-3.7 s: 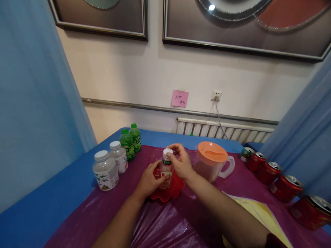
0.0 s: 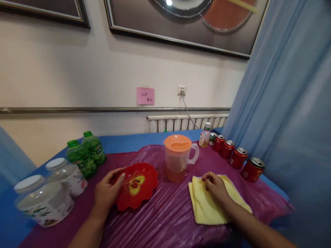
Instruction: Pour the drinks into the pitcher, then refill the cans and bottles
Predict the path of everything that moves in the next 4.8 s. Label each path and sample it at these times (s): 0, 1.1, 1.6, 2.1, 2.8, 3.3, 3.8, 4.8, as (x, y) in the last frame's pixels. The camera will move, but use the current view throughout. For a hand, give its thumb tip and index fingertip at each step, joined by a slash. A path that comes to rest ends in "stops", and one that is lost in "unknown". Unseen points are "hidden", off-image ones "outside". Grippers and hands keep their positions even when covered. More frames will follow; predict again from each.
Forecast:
clear bottle with white leaf-print label: (46, 203) (46, 203) (46, 203) (43, 211) (49, 200) (128, 164) (128, 172) (135, 174)
white bottle cap: (29, 184) (29, 184) (29, 184) (27, 191) (31, 183) (139, 155) (147, 171) (148, 177)
right hand: (206, 178)/(203, 178) (204, 186)/(201, 187) (204, 188)/(201, 189) (207, 189)/(204, 187) (206, 190)/(203, 189) (191, 195)/(187, 188) (146, 174)/(148, 169) (154, 180)/(145, 172)

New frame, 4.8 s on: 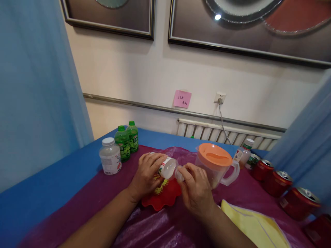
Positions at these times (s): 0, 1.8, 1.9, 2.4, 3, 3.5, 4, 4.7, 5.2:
clear bottle with white leaf-print label: (164, 167) (162, 167) (163, 168) (163, 169) (163, 172) stops
white bottle cap: (179, 175) (189, 224) stops
clear pitcher with orange lid: (212, 167) (208, 167) (207, 164) (206, 150) (202, 151) stops
left hand: (165, 173)/(168, 159) (164, 173)/(159, 158) (164, 174)/(160, 159) (164, 177)/(160, 160) (166, 180)/(162, 162) (166, 181)/(163, 164) stops
right hand: (184, 181)/(178, 168) (226, 146)/(231, 158) unknown

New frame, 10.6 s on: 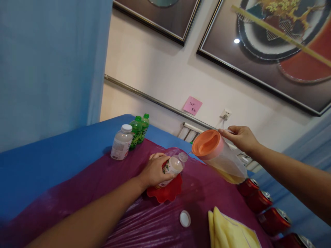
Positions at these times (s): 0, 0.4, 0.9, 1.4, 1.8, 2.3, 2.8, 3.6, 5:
clear pitcher with orange lid: (219, 157) (219, 157) (220, 157) (220, 158) (219, 158) (219, 158) (219, 159) (219, 160) (213, 161)
right hand: (217, 130)/(235, 138) (217, 131)/(234, 138) (217, 131)/(235, 138) (217, 132)/(236, 139) (217, 131)/(235, 138) (216, 132)/(234, 139) (216, 133)/(234, 139) (215, 133)/(234, 140) (214, 136)/(229, 145)

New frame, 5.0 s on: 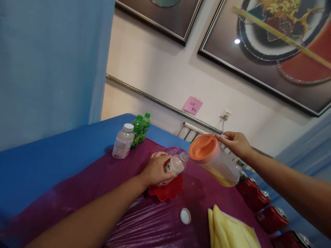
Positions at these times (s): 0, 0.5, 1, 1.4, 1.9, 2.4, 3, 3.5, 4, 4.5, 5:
clear bottle with white leaf-print label: (174, 167) (173, 163) (174, 161) (174, 160) (173, 162) (175, 164) (177, 167) stops
white bottle cap: (185, 216) (185, 216) (185, 216) (185, 216) (182, 216) (196, 161) (187, 161) stops
clear pitcher with orange lid: (214, 160) (208, 163) (214, 166) (223, 159) stops
left hand: (175, 177)/(174, 160) (174, 171)/(171, 154) (174, 166)/(171, 151) (175, 165)/(172, 150) (174, 167)/(170, 152) (175, 172)/(174, 155) (178, 178)/(179, 162) (180, 180)/(181, 163) (178, 180)/(180, 163) stops
right hand: (214, 135)/(229, 144) (224, 149)/(225, 159) (236, 164)/(231, 169) (199, 216)/(197, 206) (185, 230)/(182, 214) (196, 165)/(199, 158) (189, 162)/(190, 154) (187, 166)/(190, 154) (188, 166)/(191, 155) (188, 164)/(189, 154) (191, 163)/(191, 154)

